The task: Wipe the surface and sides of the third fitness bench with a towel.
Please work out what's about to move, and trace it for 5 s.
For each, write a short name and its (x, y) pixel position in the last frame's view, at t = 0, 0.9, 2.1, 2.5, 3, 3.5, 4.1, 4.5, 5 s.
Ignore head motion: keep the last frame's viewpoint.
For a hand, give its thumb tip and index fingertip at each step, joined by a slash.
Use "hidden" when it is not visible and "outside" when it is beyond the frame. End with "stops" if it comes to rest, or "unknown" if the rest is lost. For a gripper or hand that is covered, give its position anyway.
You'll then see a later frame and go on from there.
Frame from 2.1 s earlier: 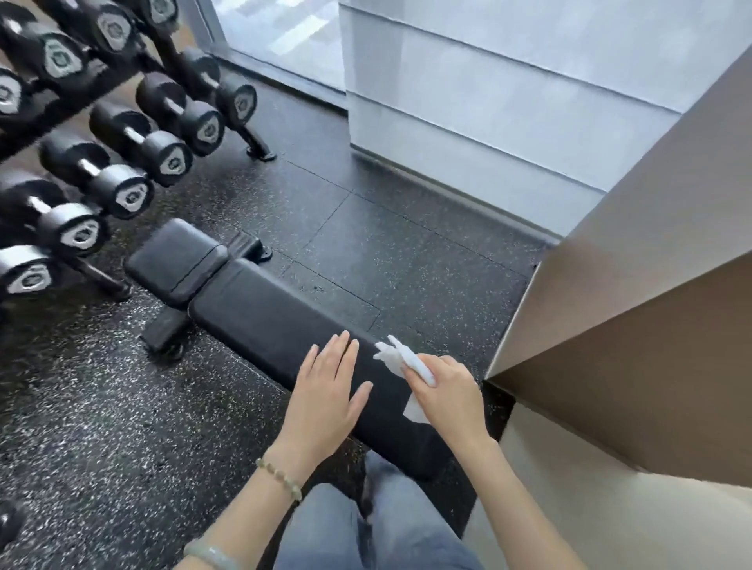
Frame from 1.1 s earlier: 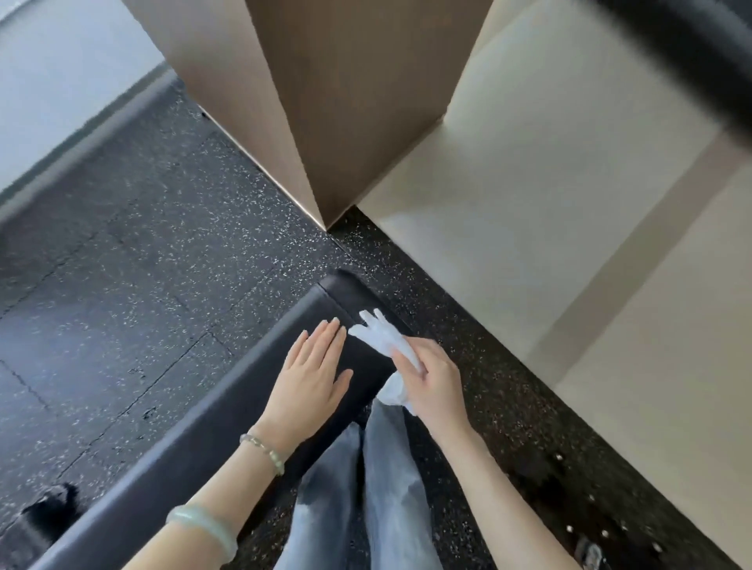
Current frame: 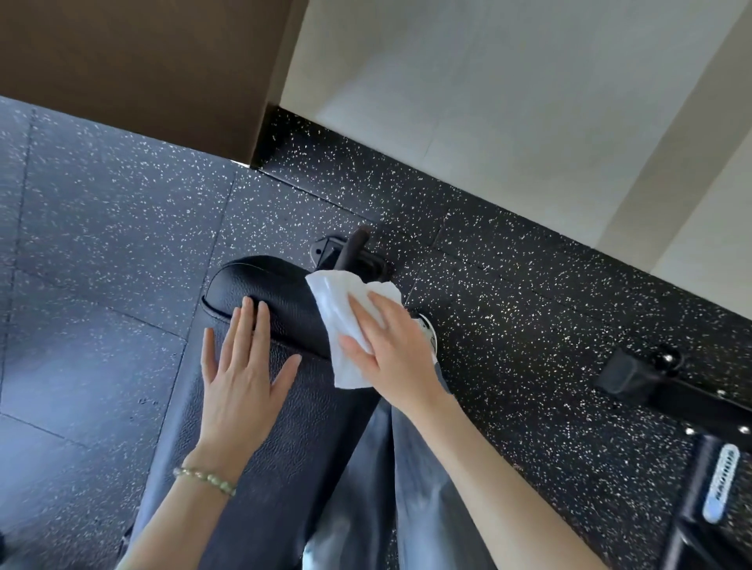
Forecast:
white towel: (343, 317) (252, 275) (236, 283) (227, 288) (201, 307) (202, 312) (180, 330) (160, 460) (159, 446)
left hand: (296, 354)/(260, 306) (270, 353)/(255, 306) (213, 392)/(188, 362) (199, 419)/(187, 392) (177, 453)/(179, 430) (167, 475)/(173, 456) (151, 505)/(158, 490) (148, 549)/(154, 524) outside/(149, 546)
right hand: (347, 338)/(351, 294) (251, 281)/(245, 239) (214, 278)/(217, 257) (192, 285)/(227, 276) (183, 313)/(205, 314) (181, 323)/(214, 316) (176, 343)/(158, 325) (136, 480)/(164, 463) (136, 460)/(166, 433)

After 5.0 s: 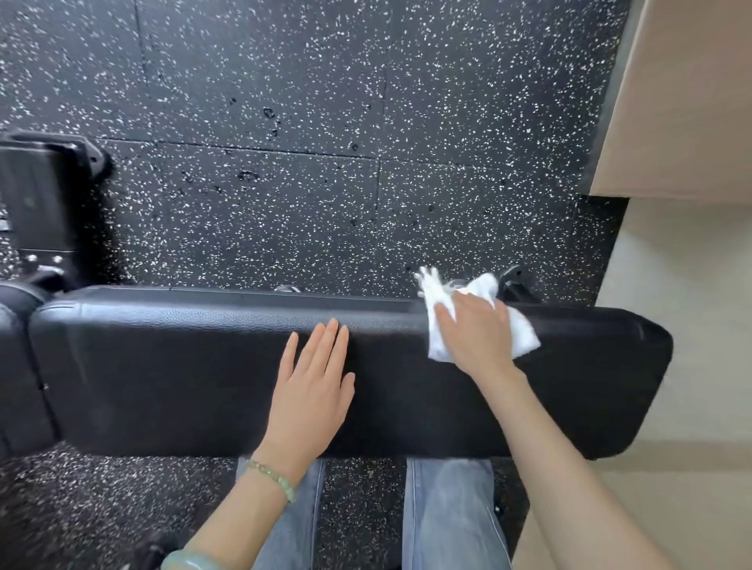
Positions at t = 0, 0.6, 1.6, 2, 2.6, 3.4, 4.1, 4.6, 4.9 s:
white towel: (470, 315) (567, 321) (404, 358) (470, 320) (381, 312) (286, 306) (199, 304) (310, 308) (187, 311)
left hand: (345, 370)/(333, 334) (360, 371)/(339, 333) (326, 380)/(332, 332) (326, 373)/(318, 329) (233, 373)/(223, 335) (172, 390)/(142, 323) (169, 409)/(146, 325) stops
right hand: (447, 298)/(440, 288) (548, 316)/(532, 290) (365, 373)/(382, 336) (435, 308)/(440, 300) (355, 297)/(365, 293) (255, 302)/(263, 273) (173, 311)/(159, 267) (281, 298)/(287, 291) (154, 298)/(164, 292)

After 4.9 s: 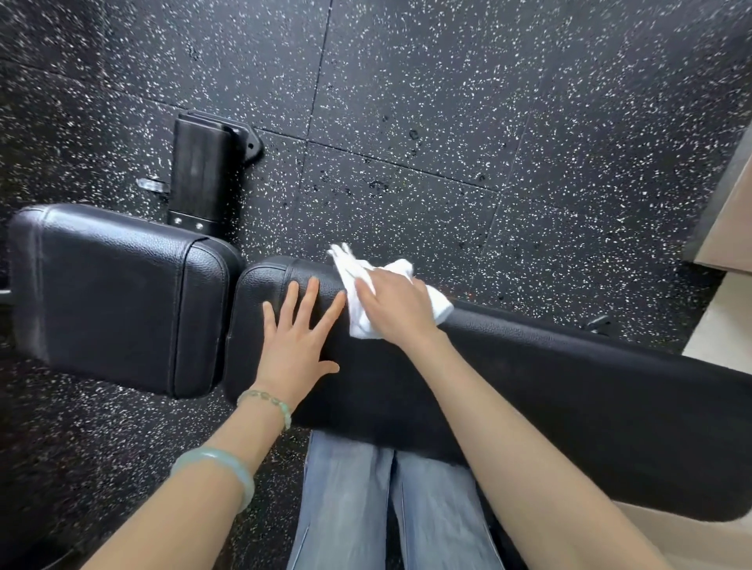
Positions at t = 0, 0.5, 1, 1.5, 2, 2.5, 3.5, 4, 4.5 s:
white towel: (382, 294) (423, 299) (374, 289) (282, 279) (273, 290) (353, 393) (167, 242) (56, 221) (64, 224)
left hand: (329, 381)/(333, 297) (334, 378)/(336, 297) (178, 298)/(163, 253) (148, 310)/(125, 259) (174, 344)/(166, 297) (192, 350)/(176, 302) (88, 279)/(65, 239) (73, 304)/(53, 269) (75, 333)/(57, 299)
right hand: (364, 277)/(359, 273) (405, 282)/(404, 290) (355, 268)/(365, 286) (262, 297)/(264, 263) (243, 314)/(248, 274) (320, 405)/(336, 369) (131, 225)/(159, 219) outside/(32, 214) (43, 240)/(45, 207)

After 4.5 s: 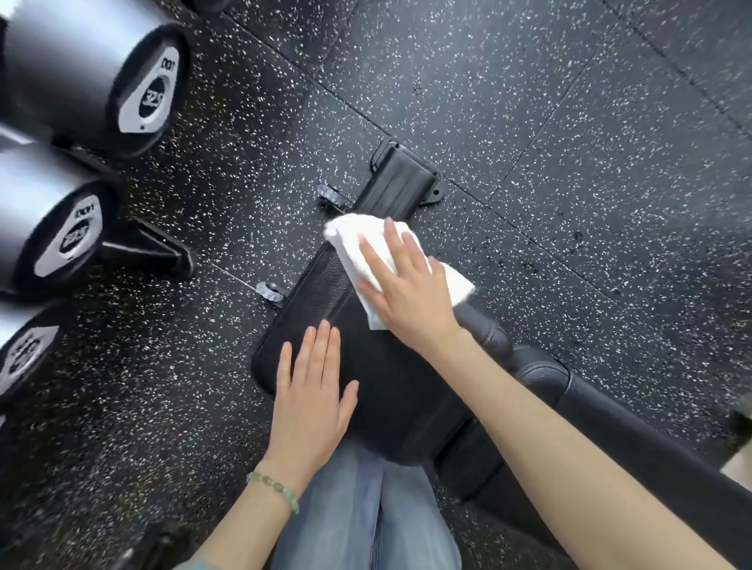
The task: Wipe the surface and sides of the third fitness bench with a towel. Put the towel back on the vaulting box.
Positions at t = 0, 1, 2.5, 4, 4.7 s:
white towel: (385, 266) (413, 307) hidden hidden hidden
left hand: (348, 378)/(327, 331) (356, 387)/(335, 343) outside unknown
right hand: (361, 276)/(364, 239) (379, 344)/(375, 303) unknown

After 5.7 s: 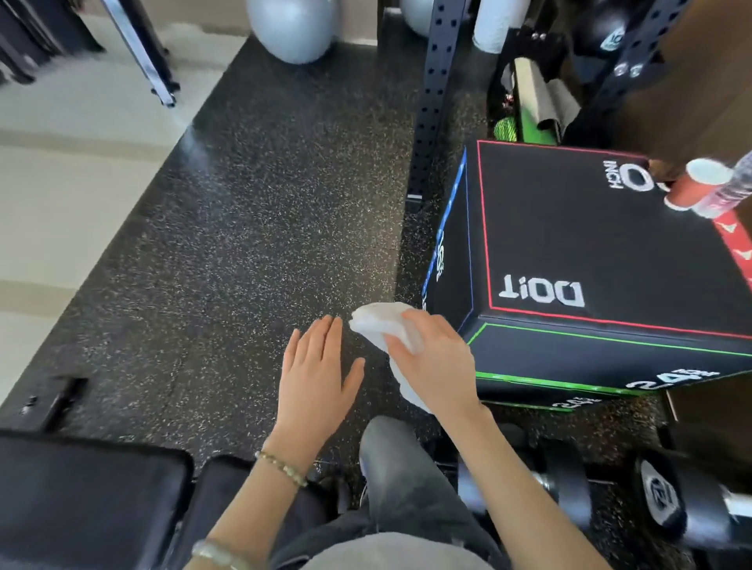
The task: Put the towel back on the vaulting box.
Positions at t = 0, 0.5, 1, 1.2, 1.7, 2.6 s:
white towel: (390, 338) (396, 192) (475, 147) (502, 148) (519, 167) (515, 218)
left hand: (357, 357)/(333, 328) (376, 207)/(357, 194) (454, 147)/(451, 137) (478, 140)/(484, 133) (496, 138)/(509, 138) (519, 169)/(527, 170)
right hand: (389, 341)/(402, 318) (398, 187)/(405, 178) (475, 145)/(488, 147) (502, 149)/(518, 153) (517, 168)/(535, 174) (505, 232)/(511, 227)

